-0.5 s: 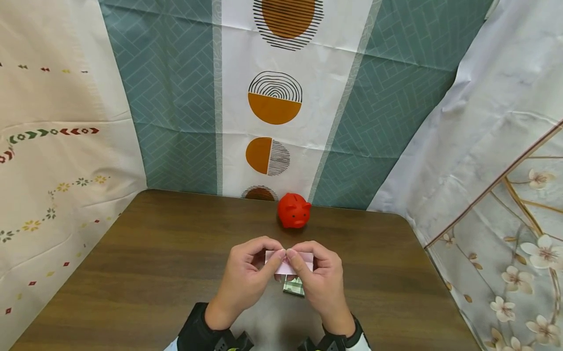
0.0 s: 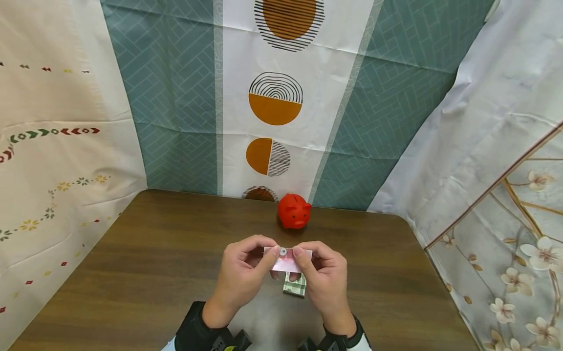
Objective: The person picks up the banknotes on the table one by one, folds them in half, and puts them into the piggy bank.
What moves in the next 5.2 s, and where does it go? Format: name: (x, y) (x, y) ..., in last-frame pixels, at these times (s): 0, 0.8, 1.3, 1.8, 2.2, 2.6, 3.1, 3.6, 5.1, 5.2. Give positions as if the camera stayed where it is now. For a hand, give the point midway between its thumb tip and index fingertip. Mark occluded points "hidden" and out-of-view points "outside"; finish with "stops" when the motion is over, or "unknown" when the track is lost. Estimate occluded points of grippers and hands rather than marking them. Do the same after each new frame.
pink banknote: (288, 259) (289, 257) (288, 246) (289, 253) (289, 254) (288, 255) (290, 251) (289, 251) (290, 258) (290, 258)

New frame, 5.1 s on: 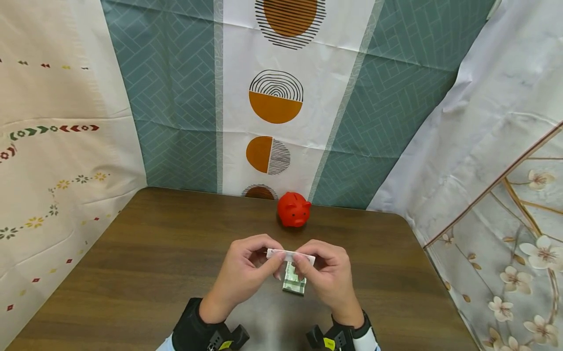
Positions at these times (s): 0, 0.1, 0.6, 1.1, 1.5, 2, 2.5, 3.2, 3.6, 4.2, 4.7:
pink banknote: (290, 256) (291, 256) (292, 258) (289, 255) (289, 253) (288, 247) stops
left hand: (281, 257) (283, 258) (282, 258) (278, 254) (277, 252) (279, 249) (282, 249) (281, 249) (277, 248) (273, 245) (272, 248)
right hand: (292, 258) (291, 259) (290, 260) (296, 256) (297, 256) (295, 249) (290, 251) (295, 249) (298, 248) (303, 241) (299, 253)

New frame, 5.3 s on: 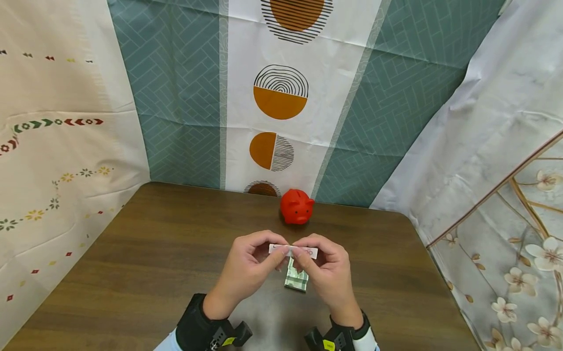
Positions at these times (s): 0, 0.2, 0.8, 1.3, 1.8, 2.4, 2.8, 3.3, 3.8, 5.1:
pink banknote: (292, 251) (292, 252) (291, 252) (290, 250) (291, 248) (289, 244) (289, 247) (293, 249) (293, 248) (289, 240)
left hand: (285, 250) (286, 251) (284, 250) (280, 248) (276, 247) (274, 244) (281, 248) (285, 251) (286, 250) (273, 243)

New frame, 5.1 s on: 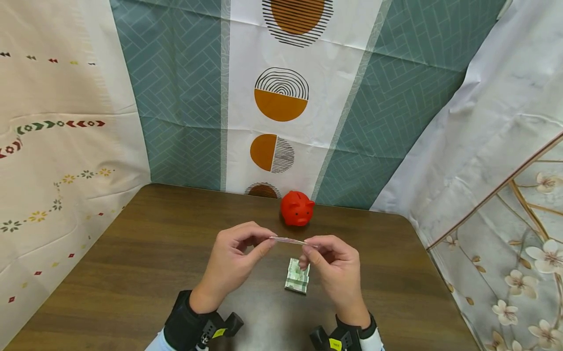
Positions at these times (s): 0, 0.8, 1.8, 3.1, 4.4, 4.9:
pink banknote: (289, 241) (292, 255) (290, 251) (291, 249) (292, 238) (301, 209)
left hand: (273, 244) (286, 255) (277, 250) (284, 251) (271, 236) (278, 219)
right hand: (302, 249) (290, 255) (300, 253) (294, 253) (305, 243) (309, 211)

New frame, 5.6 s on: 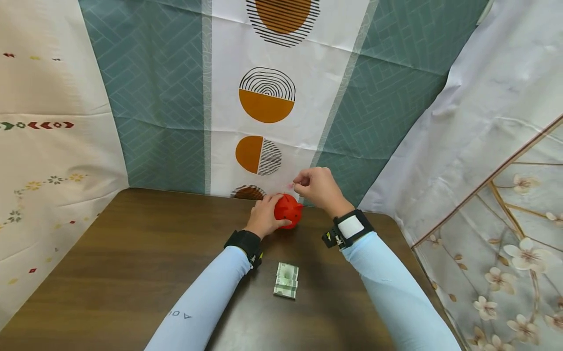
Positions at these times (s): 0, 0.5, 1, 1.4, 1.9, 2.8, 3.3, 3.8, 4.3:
pink banknote: (293, 187) (288, 194) (283, 196) (281, 197) hidden hidden hidden hidden hidden
red piggy bank: (287, 212) (282, 214) (279, 215) stops
left hand: (284, 209) (278, 210) (274, 211) (275, 211) (275, 211) (274, 211) (270, 211) (257, 240) (273, 287)
right hand: (293, 185) (290, 189) (284, 191) (282, 194) (276, 195) (274, 203) (278, 207) (292, 225) (279, 275)

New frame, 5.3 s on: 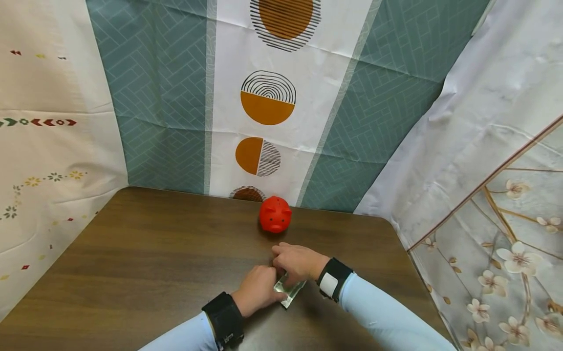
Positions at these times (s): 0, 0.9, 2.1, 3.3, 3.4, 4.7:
green banknote: (289, 289) (284, 273) (276, 232) stops
left hand: (278, 293) (274, 275) (252, 230) (246, 233) stops
right hand: (281, 281) (272, 264) (297, 232) (304, 239) stops

